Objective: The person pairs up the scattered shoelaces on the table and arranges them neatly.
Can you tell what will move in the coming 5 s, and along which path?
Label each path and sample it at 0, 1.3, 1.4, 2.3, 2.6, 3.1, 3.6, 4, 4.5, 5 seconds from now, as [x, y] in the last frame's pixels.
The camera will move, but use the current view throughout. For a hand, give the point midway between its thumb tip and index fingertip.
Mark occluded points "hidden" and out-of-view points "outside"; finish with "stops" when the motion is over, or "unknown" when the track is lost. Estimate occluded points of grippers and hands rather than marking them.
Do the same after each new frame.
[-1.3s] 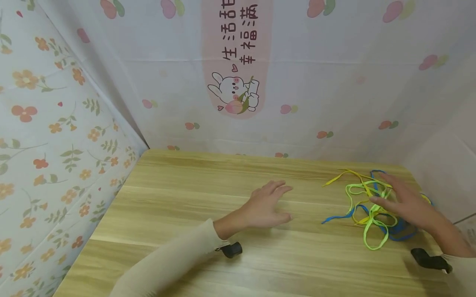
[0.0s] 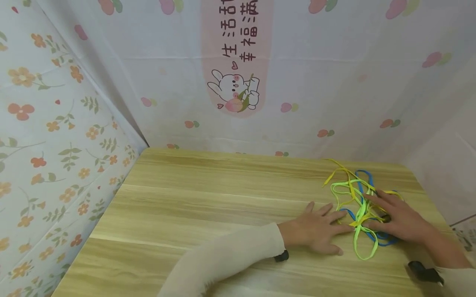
blue shoelace: [383, 243] [337, 272] [334, 274] [312, 288] [309, 290] [315, 277] stops
blue shoelace: [368, 181] [314, 195] [309, 196] [277, 206] [273, 208] [280, 220] stops
yellow shoelaces: [357, 202] [313, 220] [308, 222] [281, 229] [278, 230] [282, 226] stops
neon green shoelaces: [360, 216] [311, 233] [308, 235] [278, 242] [274, 247] stops
left hand: [355, 241] [292, 257] [288, 257] [262, 278] [263, 252] [257, 218] [243, 220] [235, 232] [230, 237] [229, 235]
right hand: [369, 208] [314, 235] [310, 237] [282, 254] [277, 257] [297, 236] [316, 230] [319, 234] [324, 243] [328, 243]

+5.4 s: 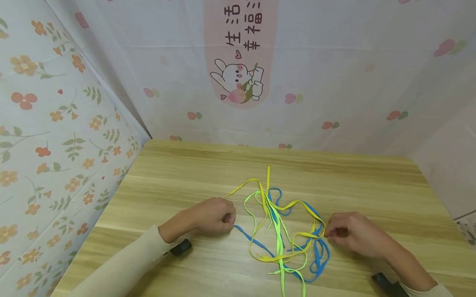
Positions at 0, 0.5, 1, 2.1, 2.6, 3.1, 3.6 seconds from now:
blue shoelace: [317, 271] [315, 272] [316, 276] [306, 271] [307, 271] [304, 259] [306, 253]
left hand: [231, 226] [231, 226] [230, 226] [220, 221] [218, 221] stops
right hand: [331, 239] [321, 236] [328, 236] [360, 222] [380, 202] [386, 182] [403, 166]

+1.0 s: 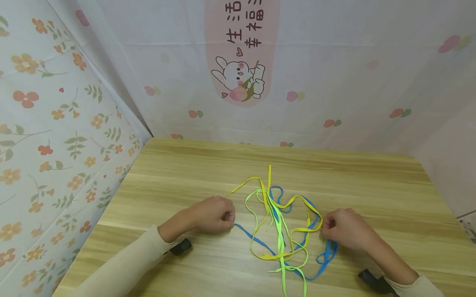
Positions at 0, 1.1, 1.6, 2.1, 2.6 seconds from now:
blue shoelace: [317, 274] [307, 269] [308, 269] [306, 258] [307, 251]
left hand: [231, 224] [222, 219] [219, 219] stops
right hand: [329, 234] [362, 221] [382, 201] [389, 181] [406, 165]

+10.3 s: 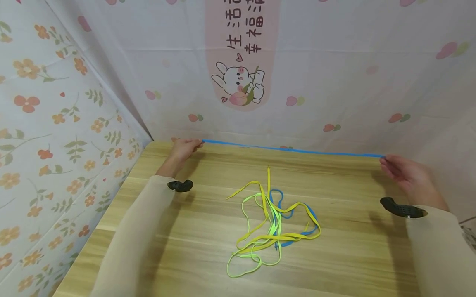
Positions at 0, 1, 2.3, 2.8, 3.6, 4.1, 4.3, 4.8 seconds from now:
blue shoelace: [290, 150] [284, 159] stops
left hand: [203, 141] [205, 146] [203, 156] [226, 174] [279, 245] [283, 261] [278, 259] [264, 254]
right hand: [389, 158] [375, 161] [376, 170] [361, 182] [307, 223] [290, 244] stops

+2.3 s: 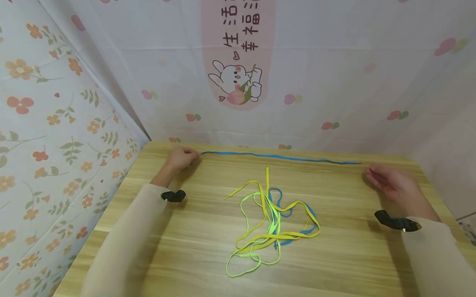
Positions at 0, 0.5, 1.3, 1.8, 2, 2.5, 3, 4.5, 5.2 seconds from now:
left hand: [201, 155] [224, 174] [278, 244] [282, 261] [277, 258] [263, 253] [271, 246] [270, 239] [270, 251]
right hand: [374, 168] [360, 180] [306, 222] [289, 244] [288, 244] [289, 246] [289, 247] [290, 247] [298, 260]

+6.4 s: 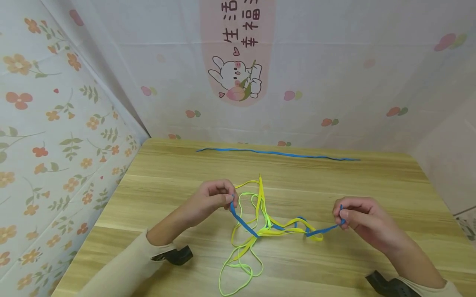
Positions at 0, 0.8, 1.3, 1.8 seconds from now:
left hand: [235, 201] [204, 175] [198, 172] [189, 170]
right hand: [344, 217] [366, 195] [374, 195] [392, 195]

